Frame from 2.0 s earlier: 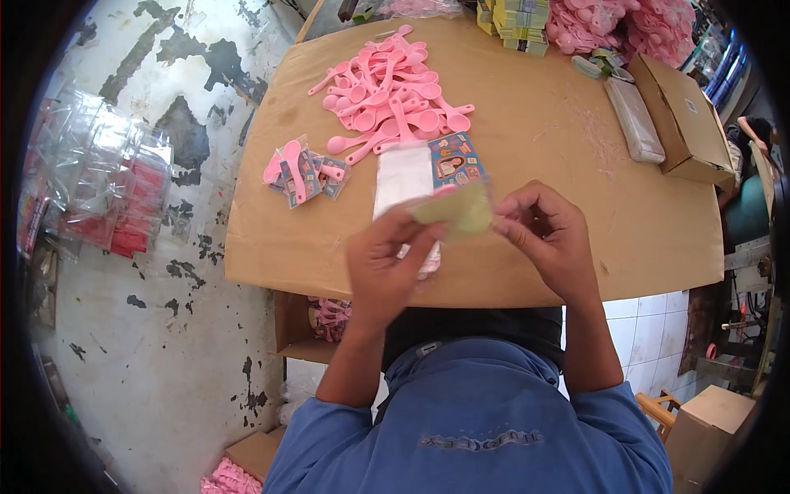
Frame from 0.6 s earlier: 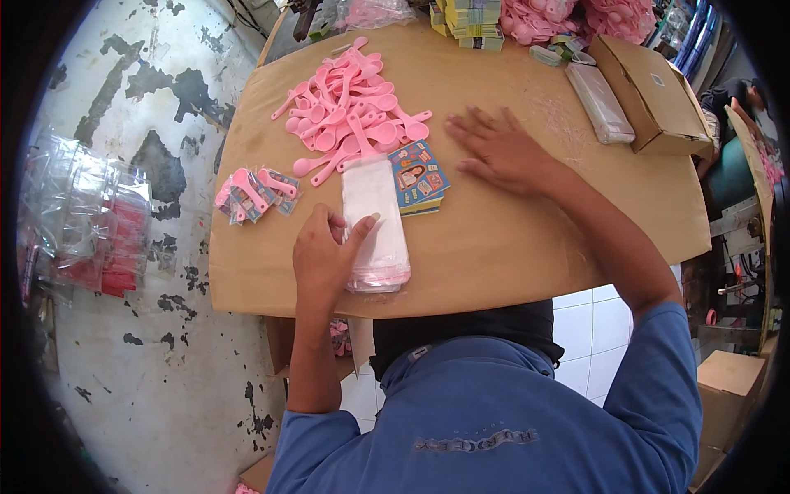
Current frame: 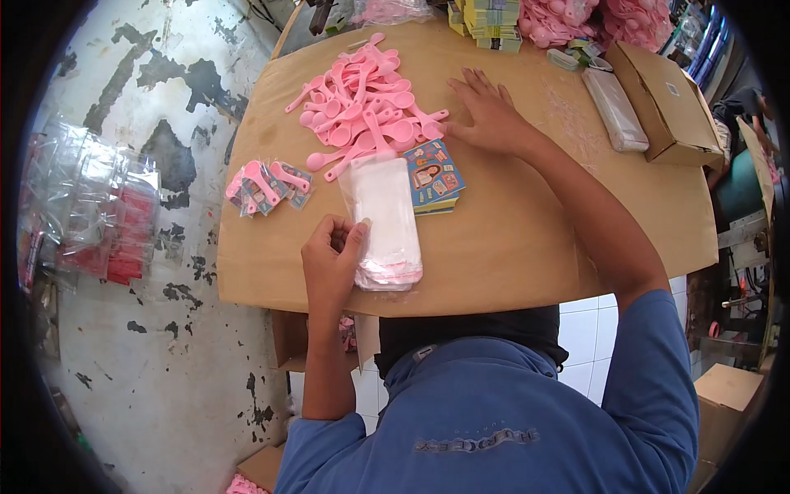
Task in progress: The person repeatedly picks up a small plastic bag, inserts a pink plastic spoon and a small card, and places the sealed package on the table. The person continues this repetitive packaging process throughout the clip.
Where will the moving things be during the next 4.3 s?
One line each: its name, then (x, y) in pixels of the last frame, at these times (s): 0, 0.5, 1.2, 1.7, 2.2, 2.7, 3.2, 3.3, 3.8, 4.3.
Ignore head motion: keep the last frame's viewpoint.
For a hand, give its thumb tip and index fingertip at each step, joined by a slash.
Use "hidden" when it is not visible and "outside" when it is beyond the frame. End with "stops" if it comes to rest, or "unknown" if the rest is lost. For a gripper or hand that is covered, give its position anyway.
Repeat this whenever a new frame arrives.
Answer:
clear plastic bag: (380, 220) (380, 220) (381, 221) (344, 224) (350, 227) (348, 227) (388, 221) (398, 227) (397, 217) (404, 241)
blue picture card with yellow back: (433, 172) (433, 172) (433, 172) (433, 172) (432, 168) (450, 213) (425, 244) (428, 241) (411, 225) (396, 241)
pink plastic spoon: (427, 123) (459, 124) (449, 125) stops
left hand: (364, 225)/(354, 236) (360, 223)/(353, 234) (360, 223)/(354, 234) (332, 220)/(331, 226) (328, 223)/(331, 207) (339, 209)/(341, 194) (376, 211)/(374, 189) (384, 215)/(382, 194) (421, 227)/(414, 202) (395, 224)/(372, 166)
right hand: (444, 129)/(455, 82) (447, 145)/(463, 82) (485, 105)/(469, 78) (507, 93)/(498, 76) (443, 175)/(464, 171) (475, 208)/(470, 205) (452, 248)/(446, 239) (453, 247)/(449, 237) (447, 229)/(444, 216) (430, 250)/(440, 247)

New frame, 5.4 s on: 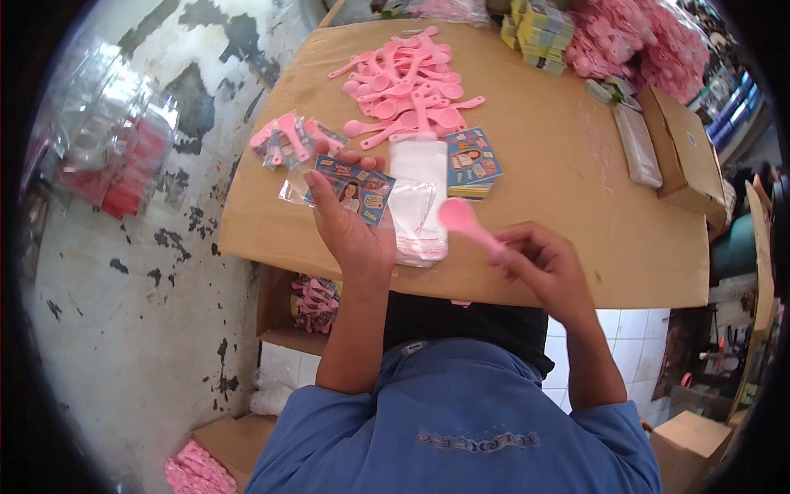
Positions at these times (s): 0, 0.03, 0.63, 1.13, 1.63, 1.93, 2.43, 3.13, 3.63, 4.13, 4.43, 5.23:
clear plastic bag: (354, 195) (355, 195) (435, 209) (435, 226) (491, 217) (487, 232) (488, 251) (475, 245) (486, 238) (494, 255) (482, 236) (326, 165)
blue picture card with yellow back: (353, 190) (356, 191) (436, 207) (430, 208) (492, 229) (485, 244) (488, 263) (476, 248) (487, 240) (496, 252) (484, 236) (330, 168)
pink plastic spoon: (473, 228) (464, 232) (423, 194) (422, 196) (489, 232) (479, 247) (477, 248) (474, 248) (483, 245) (492, 264) (440, 231) (324, 164)
left hand: (304, 176)/(324, 143) (309, 175)/(329, 141) (393, 172)/(429, 151) (414, 165)/(446, 149) (468, 203)/(482, 175) (487, 223)/(485, 185) (485, 246)/(480, 189) (477, 227)/(479, 209) (471, 227)/(473, 206) (462, 241)/(456, 213) (465, 255)/(462, 209) (397, 189)/(379, 196)
right hand: (516, 238)/(509, 225) (506, 246)/(497, 234) (466, 235)/(476, 206) (506, 239)/(492, 217) (506, 225)/(513, 175) (519, 215)/(536, 178) (516, 204)/(518, 184) (582, 207)/(579, 201) (517, 213)/(512, 207) (522, 238)/(520, 236) (517, 227)/(525, 202) (485, 160)/(503, 159)

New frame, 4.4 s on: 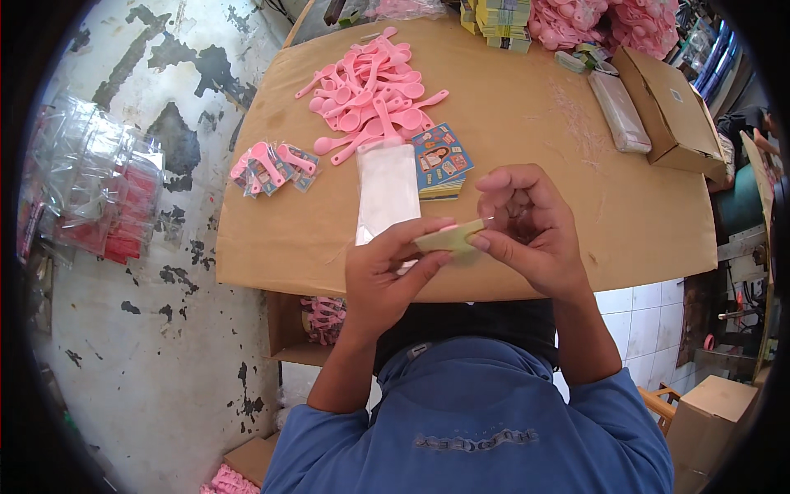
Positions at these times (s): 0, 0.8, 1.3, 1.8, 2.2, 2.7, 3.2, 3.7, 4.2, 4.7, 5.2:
clear plastic bag: (452, 238) (299, 190) stops
blue picture card with yellow back: (452, 238) (302, 192) stops
pink plastic spoon: (416, 238) (299, 187) stops
clear plastic bag: (388, 198) (389, 203) (364, 184) (317, 202) (364, 200) (393, 204) (385, 200) (373, 223) (310, 238) (319, 223) (327, 205)
blue picture card with yellow back: (441, 154) (444, 142) (453, 184) (418, 191) (436, 202) (432, 211) (410, 207) (382, 219) (321, 233) (329, 219) (335, 204)
pink plastic spoon: (428, 101) (428, 101) (428, 101) (428, 101) (428, 101) (428, 101) (428, 101) (428, 101) (431, 104) (455, 103) (424, 219)
left hand: (440, 258)/(431, 212) (373, 198)/(358, 207) (339, 187)/(347, 191) (310, 194)/(306, 183) (363, 190)/(358, 172) (399, 200)/(397, 177) (397, 200)/(373, 153) (355, 188)/(360, 158) (279, 206)/(290, 188) (281, 196)/(295, 173) (277, 194)/(294, 164)
right hand: (486, 224)/(490, 197) (458, 154)/(478, 149) (462, 197)/(462, 193) (432, 209)/(432, 203) (448, 211)/(442, 206) (453, 219)/(458, 211) (440, 213)/(436, 211) (418, 231)/(430, 213) (444, 94)/(445, 85) (480, 112)/(485, 107) (467, 221)/(464, 214)

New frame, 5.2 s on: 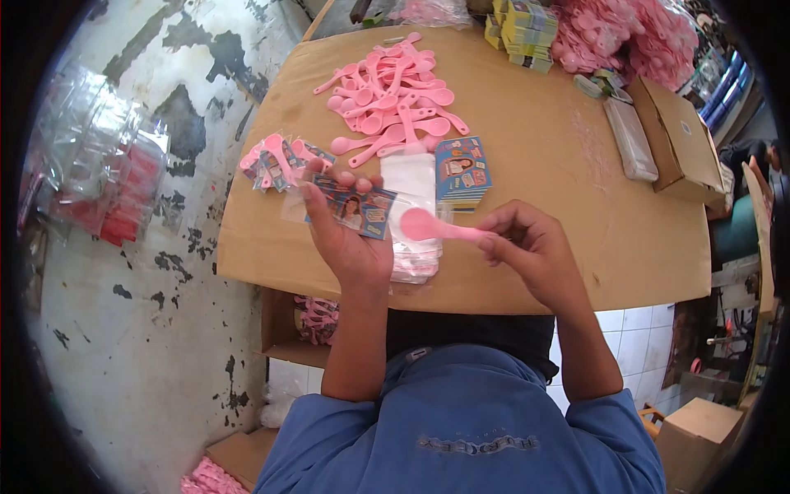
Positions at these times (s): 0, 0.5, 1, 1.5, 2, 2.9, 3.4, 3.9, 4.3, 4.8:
clear plastic bag: (354, 209) (424, 226) (440, 241) (465, 232) (464, 251) (455, 244) (465, 244) (469, 267) (464, 254) (290, 177)
blue picture card with yellow back: (353, 206) (416, 220) (428, 225) (463, 249) (463, 266) (452, 253) (465, 249) (469, 266) (464, 254) (293, 179)
pink plastic spoon: (443, 230) (404, 211) (421, 216) (464, 243) (460, 245) (453, 249) (462, 260) (472, 272) (382, 224) (293, 177)
left hand: (298, 191)/(317, 162) (379, 185)/(402, 164) (411, 182)/(440, 161) (455, 225)/(464, 195) (470, 244)/(462, 191) (454, 229)/(456, 213) (442, 227)/(448, 208) (432, 244)/(435, 236) (448, 268)/(455, 239) (339, 201)/(336, 184)
right hand: (485, 236)/(481, 228) (455, 249)/(472, 220) (483, 235)/(462, 226) (476, 240)/(484, 186) (490, 207)/(492, 185) (543, 206)/(538, 198) (493, 220)/(488, 214) (506, 234)/(496, 233) (492, 239)/(494, 207) (508, 185)/(514, 180)

